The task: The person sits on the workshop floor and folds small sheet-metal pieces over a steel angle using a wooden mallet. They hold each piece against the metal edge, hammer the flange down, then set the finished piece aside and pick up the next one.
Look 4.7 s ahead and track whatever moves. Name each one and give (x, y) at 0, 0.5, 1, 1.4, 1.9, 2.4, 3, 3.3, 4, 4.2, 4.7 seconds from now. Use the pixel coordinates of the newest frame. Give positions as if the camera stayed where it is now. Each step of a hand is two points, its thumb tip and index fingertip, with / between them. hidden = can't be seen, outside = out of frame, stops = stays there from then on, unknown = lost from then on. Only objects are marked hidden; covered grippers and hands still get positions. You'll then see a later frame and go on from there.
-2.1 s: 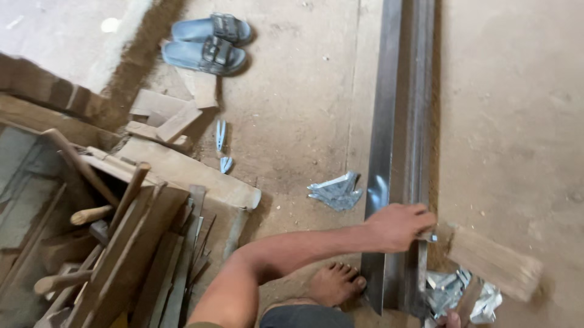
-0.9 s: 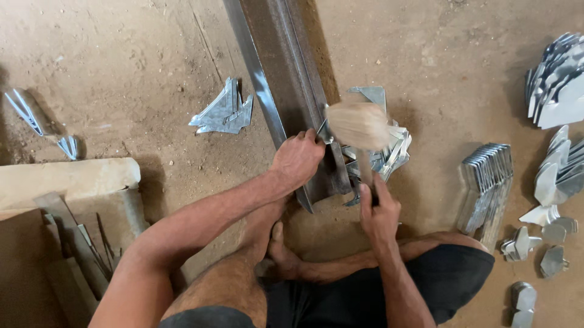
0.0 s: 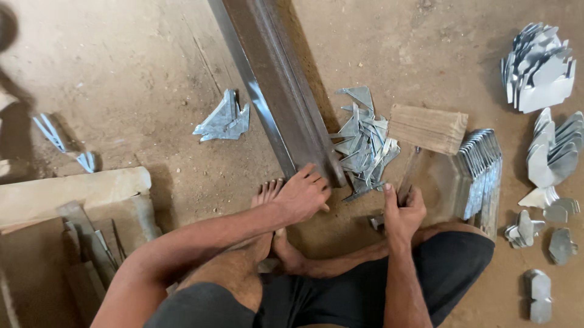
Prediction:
wooden mallet: (427, 129) (336, 88) (334, 76) (332, 78) (319, 80) (309, 82) (320, 87) (326, 90) (327, 95) (326, 95) (321, 89)
stack of flat sheet-metal pieces: (224, 120) (224, 120) (224, 120) (221, 99) (218, 97) (176, 119) (176, 119) (176, 119) (176, 119) (185, 110) (189, 111)
left hand: (327, 207)/(323, 188) (289, 195)/(277, 181) (218, 105)/(198, 90) (199, 111)/(182, 81) (185, 104)/(176, 92) (193, 135)/(184, 104) (252, 191)/(259, 169) (229, 191)/(235, 169) (203, 166)/(220, 159) (183, 118)/(174, 105) (186, 124)/(176, 110)
right hand: (391, 185)/(399, 197) (311, 157)/(327, 150) (309, 148)/(325, 142) (305, 151)/(321, 142) (283, 142)/(303, 127) (276, 150)/(297, 134) (293, 154)/(313, 144) (301, 159)/(316, 153) (300, 159)/(312, 153) (299, 159)/(311, 153) (298, 155)/(311, 145)

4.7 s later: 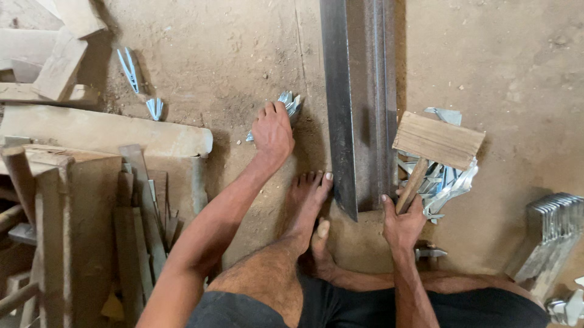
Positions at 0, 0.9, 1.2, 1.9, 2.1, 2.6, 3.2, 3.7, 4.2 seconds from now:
wooden mallet: (438, 141) (424, 146) (503, 188) (552, 230) (407, 139) (515, 151) (490, 120) (503, 136) (495, 137)
sheet-metal corner piece: hidden (351, 148) (353, 146) (356, 144) (352, 149) (358, 141) (360, 140) (363, 130) (409, 115)
left hand: (283, 128)/(279, 111) (350, 147)/(352, 138) (352, 146)/(354, 138) (353, 144)/(355, 136) (354, 144)/(355, 132) (354, 141)/(351, 135) (359, 137)/(353, 131) (360, 136)/(350, 135) (391, 111)/(393, 103)
right hand: (387, 196)/(404, 191) (407, 217)/(406, 226) (426, 227)/(423, 224) (460, 247)/(440, 239) (421, 214)/(415, 219) (440, 218)/(425, 228) (462, 196)/(430, 211) (428, 192)/(412, 208) (464, 211)/(455, 219)

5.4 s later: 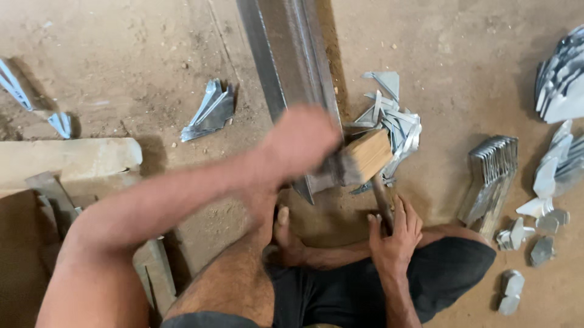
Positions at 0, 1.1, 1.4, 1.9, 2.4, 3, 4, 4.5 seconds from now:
wooden mallet: (367, 156) (406, 143) (394, 157) (382, 126) (431, 128) (333, 121) (337, 115) (390, 122)
sheet-metal corner piece: hidden (281, 125) (282, 127) (280, 127) (281, 126) (277, 126) (282, 123) (306, 113)
left hand: (315, 150)/(320, 142) (272, 122)/(272, 122) (270, 124)/(271, 123) (270, 123)/(270, 123) (271, 123)/(272, 124) (271, 124)/(272, 124) (285, 128)/(269, 113) (297, 124)/(296, 111)
right hand: (371, 214)/(390, 196) (363, 207)/(364, 207) (356, 210)/(361, 209) (372, 204)/(364, 217) (378, 205)/(363, 220) (355, 190)/(348, 204) (360, 178)/(348, 194) (370, 184)/(358, 194)

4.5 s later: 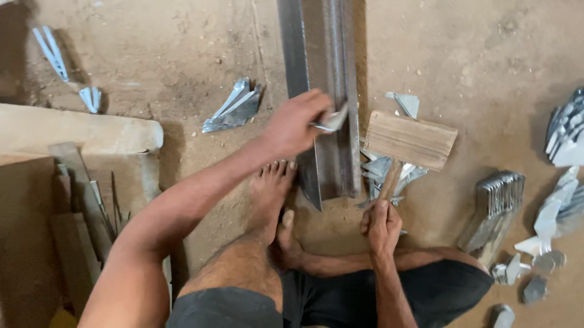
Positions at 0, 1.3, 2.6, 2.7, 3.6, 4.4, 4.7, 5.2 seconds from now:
wooden mallet: (410, 140) (423, 148) hidden hidden (372, 137) (449, 164) (364, 146) (402, 133)
sheet-metal corner piece: (333, 120) (353, 134) hidden hidden hidden hidden hidden hidden
sheet-metal corner piece: hidden hidden (290, 112) (304, 130) (306, 147) (308, 147) (304, 150) (307, 146)
left hand: (323, 129)/(323, 117) (331, 159)/(334, 150) (279, 125)/(280, 109) (294, 138)/(299, 120) (303, 149)/(307, 132) (302, 151)/(307, 137) (301, 151)/(305, 137) (301, 150)/(298, 130)
right hand: (383, 198)/(369, 205) (392, 205)/(404, 194) unknown

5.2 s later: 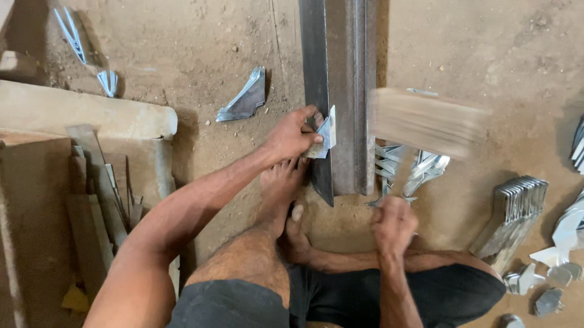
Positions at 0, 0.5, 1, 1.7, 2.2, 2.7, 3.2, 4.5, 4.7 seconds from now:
wooden mallet: (427, 125) (521, 154) (381, 130) (434, 143) (411, 144) (505, 161) (408, 133) (404, 162) (404, 162)
sheet-metal corner piece: (325, 135) (325, 128) (324, 135) (367, 136) (364, 145) (359, 121) (356, 121) (466, 119) (466, 119)
left hand: (318, 139)/(316, 117) (321, 137)/(314, 129) (325, 134)/(317, 136) (373, 114)/(371, 104) (368, 119)/(377, 121) (357, 105)/(366, 84) (357, 107)/(366, 84) (333, 168)/(329, 153) (311, 143)/(310, 136)
right hand: (391, 204)/(379, 215) (428, 219)/(407, 222) (387, 195)/(372, 208) (405, 211)/(399, 211) (387, 212)/(380, 220) (424, 222)/(417, 215) (400, 211)/(396, 212) (362, 189)/(360, 187) (358, 181)/(361, 173)

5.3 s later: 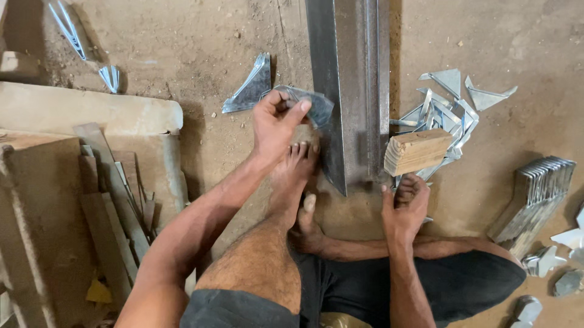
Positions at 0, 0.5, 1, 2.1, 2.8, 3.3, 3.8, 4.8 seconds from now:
wooden mallet: (418, 151) (432, 147) (432, 170) (534, 208) (498, 124) (435, 106) (390, 103) (479, 138)
sheet-metal corner piece: (312, 105) (329, 110) (331, 111) (333, 112) (335, 108) (340, 111) (338, 107) (386, 114)
left hand: (308, 109)/(301, 112) (322, 110)/(317, 107) (323, 111)/(317, 106) (327, 109)/(321, 106) (324, 105)/(315, 94) (340, 113)/(327, 94) (342, 112)/(326, 92) (364, 137)/(370, 121)
right hand: (385, 187)/(407, 175) (416, 197)/(416, 201) (397, 213)/(408, 206) (425, 216)/(410, 205) (445, 201)/(419, 204) (419, 195)/(396, 198) (404, 174)/(386, 186) (428, 192)/(443, 178)

